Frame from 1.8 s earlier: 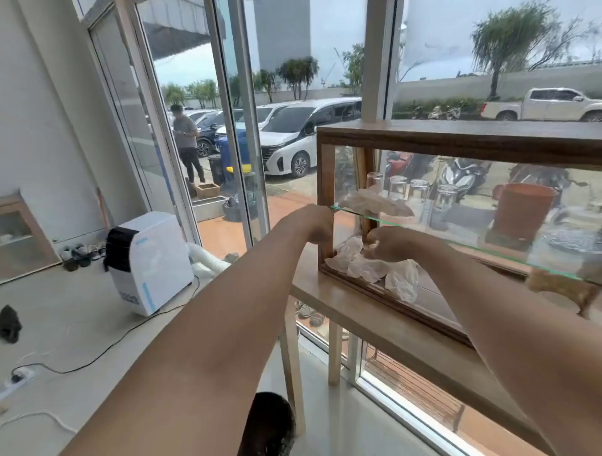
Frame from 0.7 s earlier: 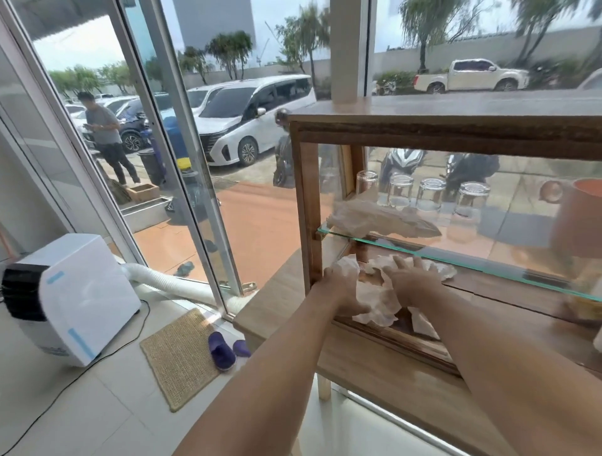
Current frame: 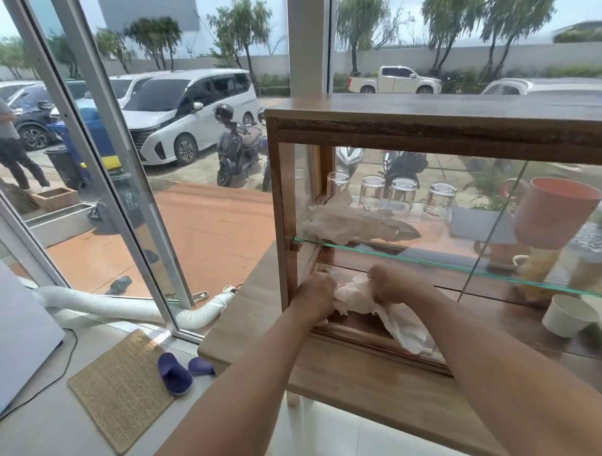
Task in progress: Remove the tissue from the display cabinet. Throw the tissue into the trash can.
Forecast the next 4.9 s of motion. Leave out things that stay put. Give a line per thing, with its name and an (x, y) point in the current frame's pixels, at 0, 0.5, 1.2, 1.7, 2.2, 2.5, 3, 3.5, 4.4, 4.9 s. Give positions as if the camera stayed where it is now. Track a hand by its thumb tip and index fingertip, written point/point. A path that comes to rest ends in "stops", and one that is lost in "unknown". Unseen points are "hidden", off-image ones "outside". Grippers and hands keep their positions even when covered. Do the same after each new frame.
large crumpled white tissue: (362, 299) (354, 310) (258, 353) (169, 406) outside outside outside outside outside outside
left hand: (329, 298)/(333, 290) (320, 297)/(322, 296) (192, 367)/(201, 365) (135, 406)/(142, 409) outside outside outside outside (127, 420)/(126, 435) (159, 289)/(159, 303)
right hand: (381, 294)/(379, 293) (365, 287)/(359, 291) (280, 341)/(278, 334) (190, 371)/(193, 378) outside outside outside outside (146, 417)/(161, 419) (177, 291)/(188, 299)

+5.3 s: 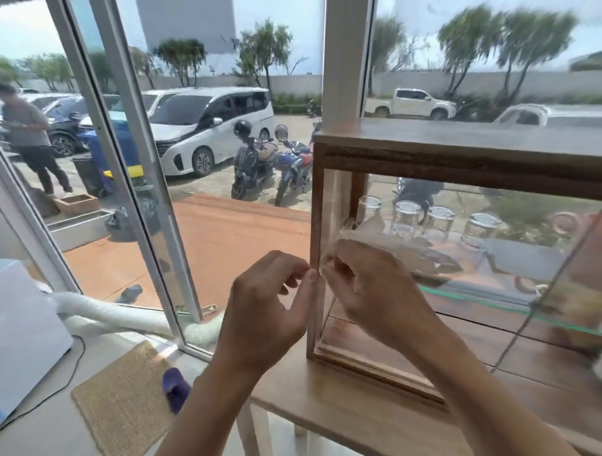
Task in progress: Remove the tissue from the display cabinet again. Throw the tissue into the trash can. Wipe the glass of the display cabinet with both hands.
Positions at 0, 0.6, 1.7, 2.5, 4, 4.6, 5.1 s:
small crumpled white tissue: (400, 249) (393, 247) (277, 292) outside outside outside hidden
left hand: (310, 274)/(310, 277) (394, 252)/(385, 214) (261, 301)/(269, 301) outside outside (202, 407)/(204, 411) outside/(599, 335)
right hand: (322, 267)/(323, 268) (408, 263)/(396, 233) (293, 298)/(288, 296) outside outside (236, 429)/(248, 434) outside

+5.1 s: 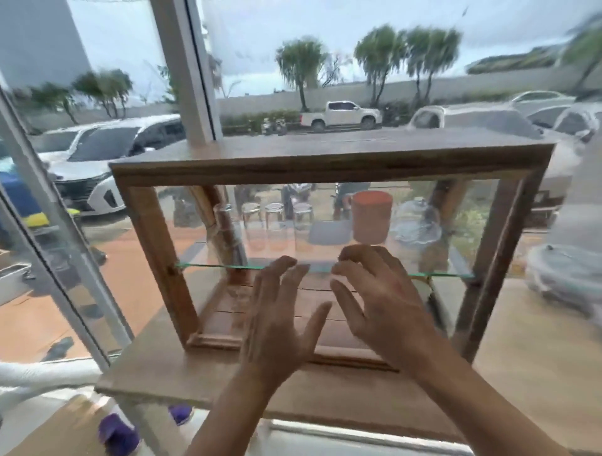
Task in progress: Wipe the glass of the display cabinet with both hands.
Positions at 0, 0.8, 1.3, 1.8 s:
sliding glass cabinet door: (386, 263) (384, 266) (300, 261) (261, 265)
left hand: (323, 299)/(302, 267) (361, 297)/(362, 226) (293, 292)/(284, 224) (242, 287)/(231, 222)
right hand: (337, 282)/(337, 271) (391, 288)/(400, 231) (337, 285)/(320, 232) (297, 279)/(270, 232)

